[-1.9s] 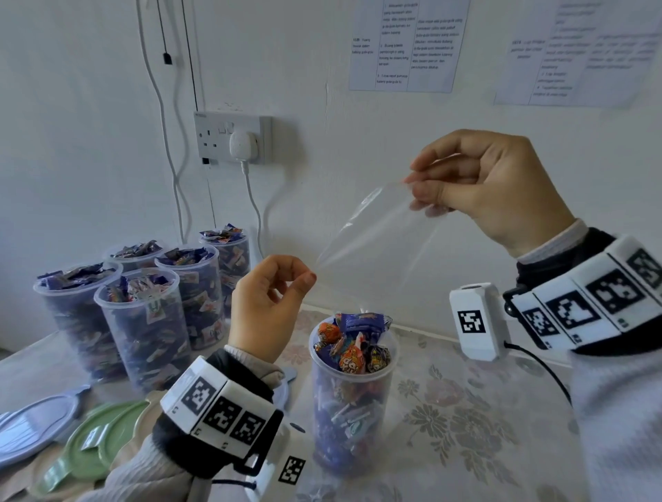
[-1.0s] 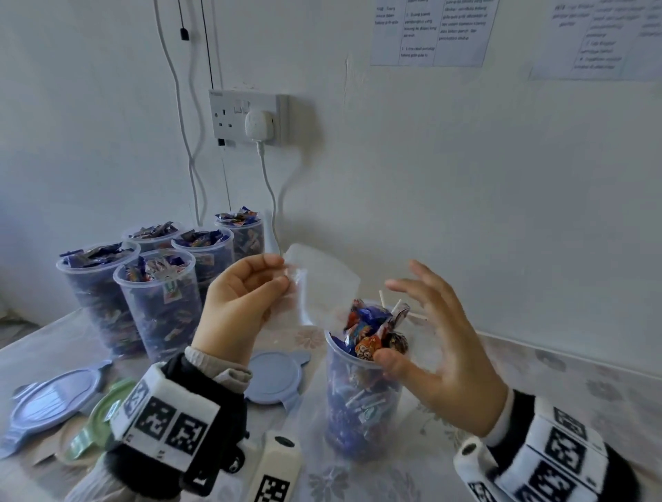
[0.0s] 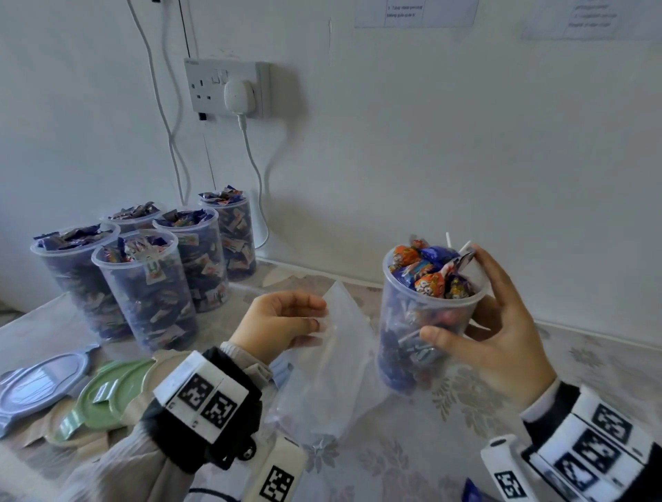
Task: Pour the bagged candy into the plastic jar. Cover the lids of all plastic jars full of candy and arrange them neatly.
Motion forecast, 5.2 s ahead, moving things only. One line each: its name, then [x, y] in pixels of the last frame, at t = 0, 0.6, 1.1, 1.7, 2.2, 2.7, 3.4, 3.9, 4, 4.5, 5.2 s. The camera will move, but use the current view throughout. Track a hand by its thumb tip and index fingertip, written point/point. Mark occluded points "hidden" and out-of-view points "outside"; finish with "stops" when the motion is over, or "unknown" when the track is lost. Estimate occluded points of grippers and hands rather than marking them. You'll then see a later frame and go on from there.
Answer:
clear plastic bag: [329, 367] [306, 393] [310, 415] [310, 415] [310, 415] [310, 415] [310, 415] [310, 415] [310, 415] [310, 415] [329, 384]
clear plastic jar of lollipops and candy: [424, 321] [362, 353] [362, 363] [362, 363] [362, 363] [364, 360] [434, 368] [466, 376] stops
blue wrapped candy: [476, 493] [476, 493] [476, 493] [473, 452] [403, 313] [406, 309] [484, 311] [523, 323] stops
left hand: [314, 328]/[323, 313] [321, 367]/[329, 325] [363, 365]/[343, 291] [363, 375]/[343, 297] [361, 373]/[341, 299] [368, 378]/[337, 280] [443, 371]/[404, 285] [483, 384]/[443, 291] [477, 382]/[443, 290] [341, 353]/[348, 330] [311, 393]/[295, 363]
right hand: [433, 345]/[462, 249] [361, 365]/[399, 272] [409, 412]/[405, 350] [454, 455]/[462, 439] [403, 311]/[387, 296] [418, 331]/[402, 279] [502, 331]/[477, 286] [541, 346]/[513, 299] [541, 346]/[513, 299] [554, 387]/[559, 390] [328, 451]/[335, 396]

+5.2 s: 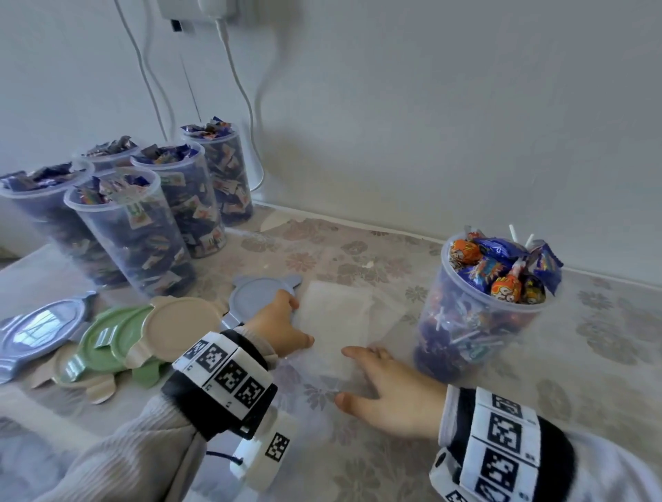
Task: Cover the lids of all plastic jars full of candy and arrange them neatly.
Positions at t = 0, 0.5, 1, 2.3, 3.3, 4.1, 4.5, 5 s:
clear plastic bag: [331, 329] [331, 315] [259, 436] [221, 490] [220, 465] [199, 471] [194, 467] [190, 483]
left hand: [313, 337]/[296, 308] [309, 320]/[305, 286] [243, 409]/[248, 387] [213, 452]/[217, 419] outside [178, 501]/[189, 494] [193, 471]/[196, 458] [187, 473]/[193, 473]
right hand: [331, 391]/[337, 340] [358, 327]/[355, 309] [307, 430]/[305, 415] [299, 493]/[304, 477] outside outside [238, 496]/[249, 494] outside

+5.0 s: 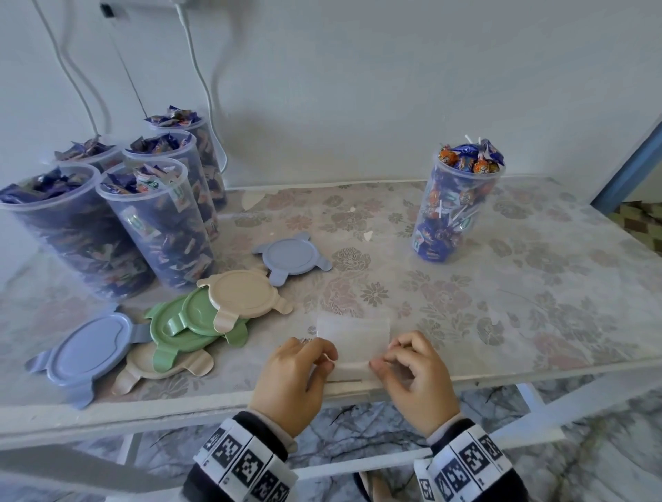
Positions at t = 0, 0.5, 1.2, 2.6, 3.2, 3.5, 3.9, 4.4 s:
clear plastic bag: [354, 347] [356, 362] [360, 365] [576, 462] outside outside hidden hidden
left hand: [329, 363]/[334, 361] [339, 373]/[334, 367] [347, 365]/[340, 366] [529, 442]/[557, 438] [536, 493]/[547, 486] [517, 492]/[528, 487] [536, 490]/[548, 484] outside
right hand: [371, 359]/[379, 368] [372, 368]/[378, 371] [371, 361]/[377, 351] [604, 456]/[606, 445] outside outside outside outside

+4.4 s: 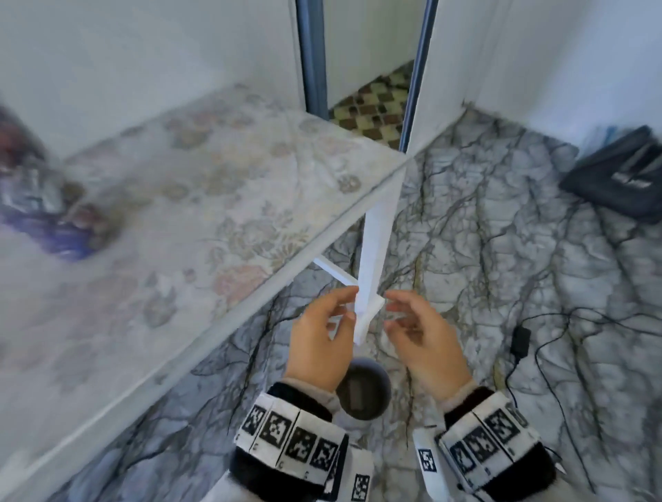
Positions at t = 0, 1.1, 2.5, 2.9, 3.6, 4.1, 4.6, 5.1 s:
clear plastic jar of lollipops and candy: [41, 197] [18, 187] outside outside outside outside outside outside
left hand: [349, 312]/[363, 292] outside outside outside outside outside outside outside
right hand: [384, 322]/[383, 297] outside outside outside outside outside outside outside

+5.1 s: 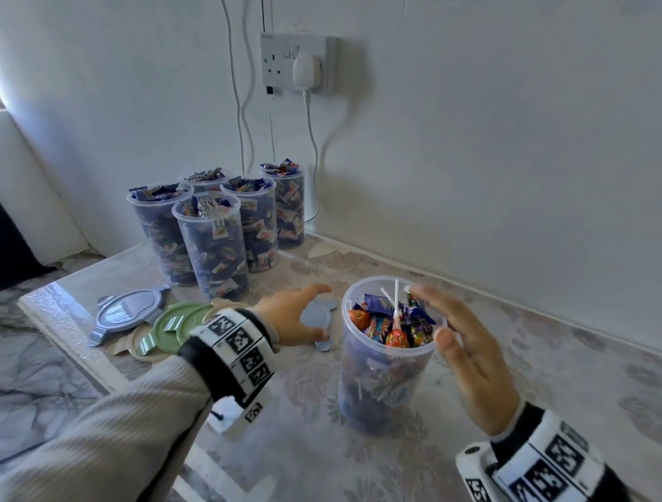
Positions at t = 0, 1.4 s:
small blue lid with tabs: [319, 316] [401, 297]
left hand: [329, 331]/[330, 285] [422, 337]/[420, 255]
right hand: [439, 323]/[412, 285] [507, 291]/[469, 267]

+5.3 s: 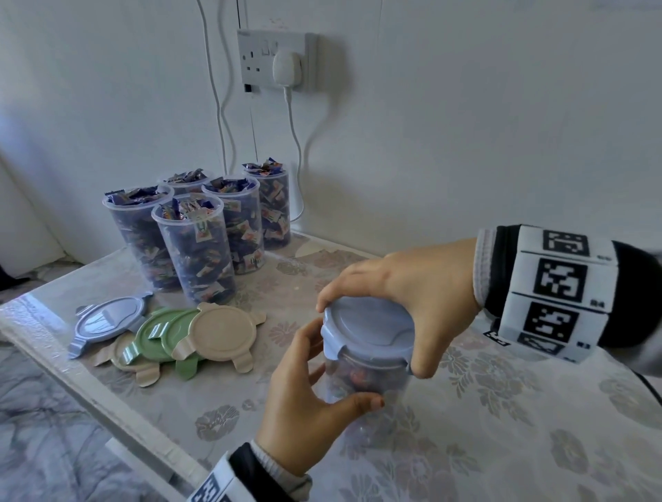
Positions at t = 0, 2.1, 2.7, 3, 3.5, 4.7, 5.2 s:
clear plastic jar of lollipops and candy: [367, 381] [408, 360] [411, 357] [412, 351] [358, 277] [318, 207] [311, 198]
small blue lid with tabs: [370, 325] [422, 303] [421, 298] [421, 295] [359, 228] [316, 170] [310, 164]
left hand: [386, 403]/[341, 318] [401, 374]/[372, 310] [411, 380]/[373, 287] [409, 370]/[390, 291] [360, 286]/[343, 229] [321, 215]/[298, 171] [215, 208]/[195, 193]
right hand: [375, 373]/[320, 293] [430, 341]/[362, 285] [446, 356]/[421, 247] [456, 344]/[444, 266] [380, 239]/[375, 220] [327, 177]/[330, 164] [258, 203]/[258, 200]

